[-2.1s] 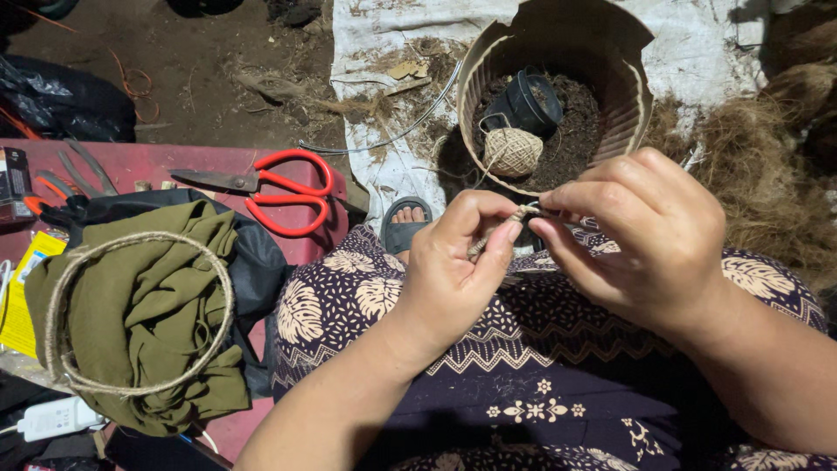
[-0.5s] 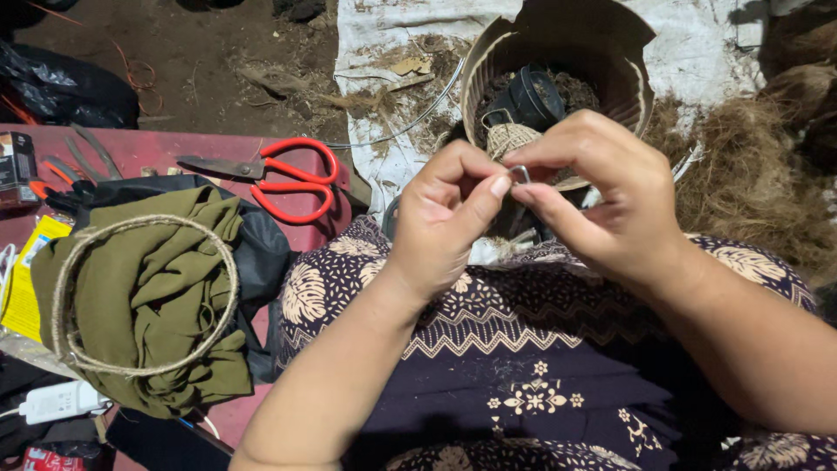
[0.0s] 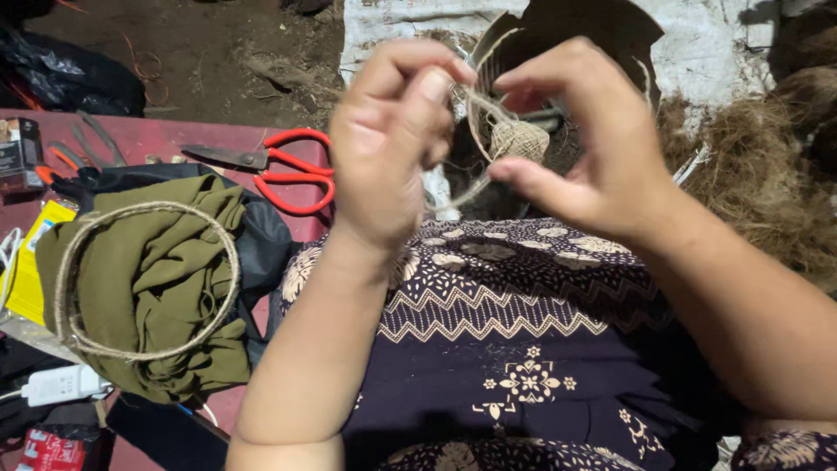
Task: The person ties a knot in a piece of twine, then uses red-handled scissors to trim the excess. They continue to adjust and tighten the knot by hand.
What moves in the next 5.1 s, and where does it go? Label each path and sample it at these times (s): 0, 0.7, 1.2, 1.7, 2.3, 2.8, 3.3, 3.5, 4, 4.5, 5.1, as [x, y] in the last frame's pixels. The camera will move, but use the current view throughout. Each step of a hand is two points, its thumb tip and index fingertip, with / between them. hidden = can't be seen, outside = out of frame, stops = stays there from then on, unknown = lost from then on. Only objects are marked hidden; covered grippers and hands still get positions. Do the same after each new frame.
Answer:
long twine-wrapped wire: [468, 194] [613, 225] [619, 232] [467, 218] [487, 217] [499, 209] [507, 251] [510, 289] [507, 351] [639, 299] [599, 300]
left hand: [429, 77]/[446, 85] [317, 75]/[335, 83] [360, 86]/[382, 93] [317, 82]/[336, 86] [306, 86]/[329, 99] [328, 120]/[349, 132] [378, 230]/[391, 226] [358, 276]/[377, 274] [339, 336]/[359, 337] [387, 327]/[382, 318] [367, 324]/[362, 327]
right hand: [489, 165]/[509, 91] [487, 225]/[490, 225] [478, 220]/[484, 233] [494, 227]/[483, 242] [507, 236]/[505, 228] [520, 220]/[522, 218] [537, 269]/[547, 250] [530, 292]/[547, 285] [529, 345]/[538, 341] [520, 338]/[523, 334] [478, 336]/[490, 334]

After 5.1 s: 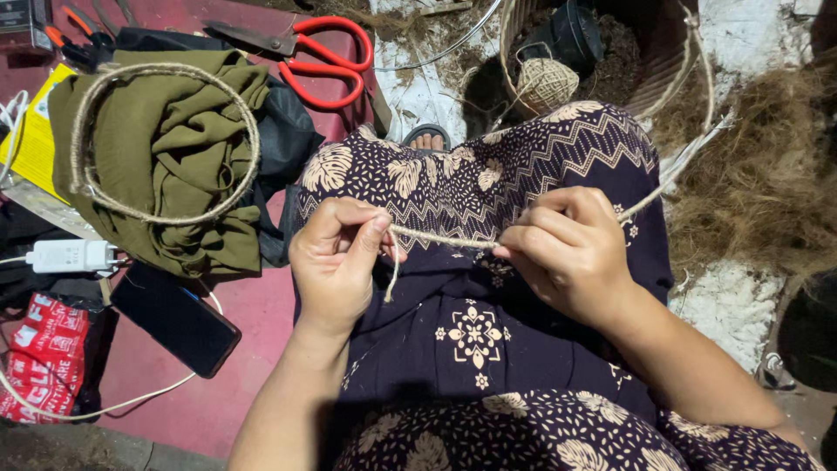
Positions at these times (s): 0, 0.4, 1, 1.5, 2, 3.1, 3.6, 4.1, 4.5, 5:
long twine-wrapped wire: [630, 212] [609, 205] [599, 223] [606, 232] [597, 234] [585, 244] [587, 241] [588, 242] [588, 243] [592, 247]
left hand: [383, 221]/[377, 221] [390, 223]/[386, 226] [390, 217]/[386, 220] [402, 214]/[398, 216] [401, 219]/[397, 224] [412, 220]/[408, 223] [417, 225]/[410, 227] [418, 222]/[409, 225] [422, 229]/[412, 231] [424, 227]/[415, 230]
right hand: [495, 246]/[509, 242] [485, 261]/[490, 234] [475, 256]/[486, 248] [470, 251]/[485, 247] [457, 263]/[469, 246] [452, 249]/[466, 244] [455, 257]/[465, 242] [453, 246]/[462, 241] [441, 258]/[446, 240] [453, 251]/[458, 243]

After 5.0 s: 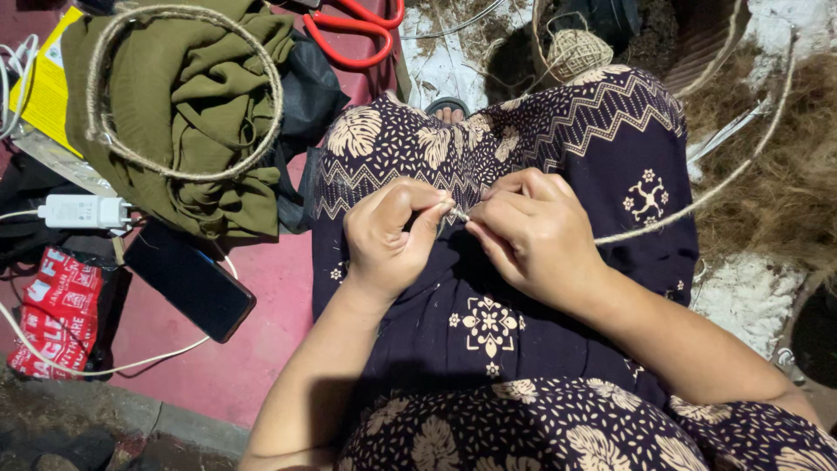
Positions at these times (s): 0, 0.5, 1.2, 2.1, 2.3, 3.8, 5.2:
long twine-wrapped wire: [625, 235] [627, 236] [628, 235] [634, 235] [635, 236] [639, 235] [654, 273]
left hand: [444, 203]/[435, 206] [448, 208]/[436, 210] [447, 201]/[434, 207] [457, 230]/[451, 211] [441, 225]/[450, 215] [467, 239]/[462, 229] [411, 213]/[407, 225]
right hand: [473, 230]/[479, 223] [457, 230]/[471, 221] [458, 231]/[466, 217] [481, 236]/[494, 233] [484, 244]/[499, 240] [495, 250]/[503, 246] [444, 221]/[442, 205]

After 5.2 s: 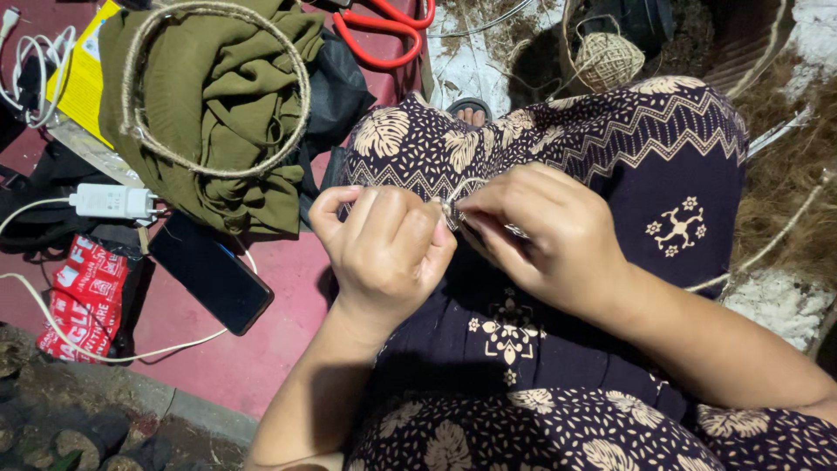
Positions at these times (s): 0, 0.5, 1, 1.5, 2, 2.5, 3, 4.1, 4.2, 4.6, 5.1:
long twine-wrapped wire: [693, 288] [706, 285] [709, 289] [565, 295] [580, 299] [713, 285] [577, 302] [575, 297] [574, 297] [723, 288] [576, 289]
left hand: [438, 212]/[434, 224] [451, 222]/[441, 232] [460, 225]/[449, 232] [460, 230]/[452, 233] [461, 224]/[458, 224] [456, 224]/[452, 228] [461, 224]/[452, 236] [460, 233]/[448, 228] [458, 221]/[443, 220] [456, 214]/[448, 215] [451, 249]/[451, 245]
right hand: [472, 222]/[471, 206] [469, 220]/[473, 208] [471, 219]/[482, 209] [478, 221]/[483, 211] [479, 217]/[487, 209] [472, 222]/[484, 212] [476, 225]/[486, 216] [471, 226]/[479, 220] [470, 223]/[478, 217] [472, 212]/[482, 204] [481, 202]/[483, 201]

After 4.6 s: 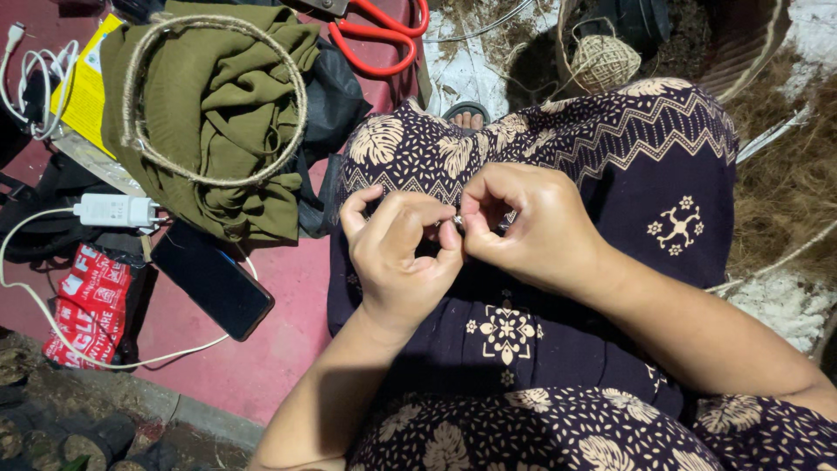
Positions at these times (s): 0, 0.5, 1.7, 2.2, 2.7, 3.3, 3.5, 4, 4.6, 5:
long twine-wrapped wire: [714, 289] [571, 292] [572, 299] [686, 293] [683, 293] [682, 294] [684, 294] [719, 259] stops
left hand: [452, 221]/[443, 222] [448, 255]/[447, 251] [453, 247]/[445, 232] [428, 221]/[422, 230] [428, 225]/[428, 204] [447, 223]/[447, 212] [451, 222]/[448, 218] [447, 205]/[445, 206] [439, 194]/[436, 189] [426, 186]/[426, 181]
right hand: [467, 218]/[477, 211] [476, 209]/[479, 208] [474, 227]/[476, 226] [477, 260]/[470, 265] [484, 256]/[475, 257] [483, 258]/[473, 259] [483, 254]/[471, 253] [473, 233]/[466, 250] [474, 230]/[467, 251] [478, 250]/[472, 269]

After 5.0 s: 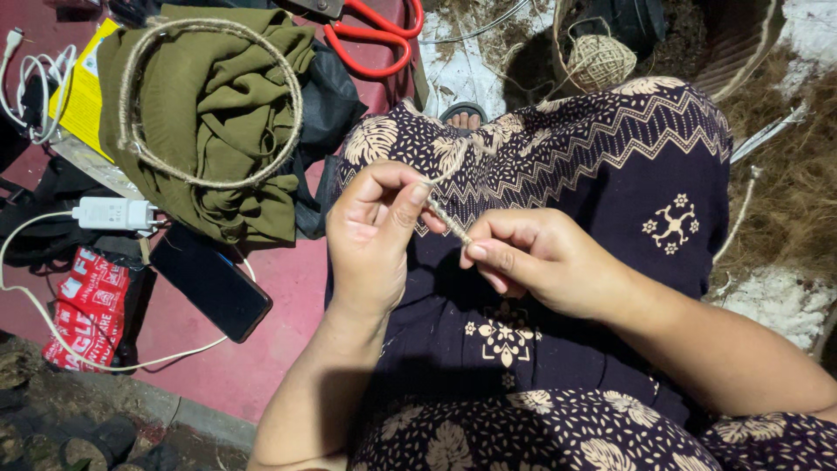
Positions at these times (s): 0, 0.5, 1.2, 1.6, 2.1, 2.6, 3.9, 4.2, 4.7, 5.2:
long twine-wrapped wire: [718, 256] [716, 257] [477, 244] [493, 253] [483, 254] [495, 259] [235, 237] [166, 91] [168, 241] [470, 177]
left hand: [421, 187]/[421, 181] [449, 218]/[445, 211] [455, 217]/[459, 225] [436, 205]/[439, 215] [407, 170]/[428, 191] [363, 143]/[398, 155] outside [96, 216]/[208, 210] unknown
right hand: [474, 250]/[469, 269] [479, 245]/[474, 265] [503, 246]/[476, 254] [515, 268]/[506, 272] [505, 258]/[484, 259] [515, 277]/[509, 276] [308, 219]/[294, 208] [299, 265]/[310, 255] [354, 356]/[346, 338] [398, 377]/[379, 355]

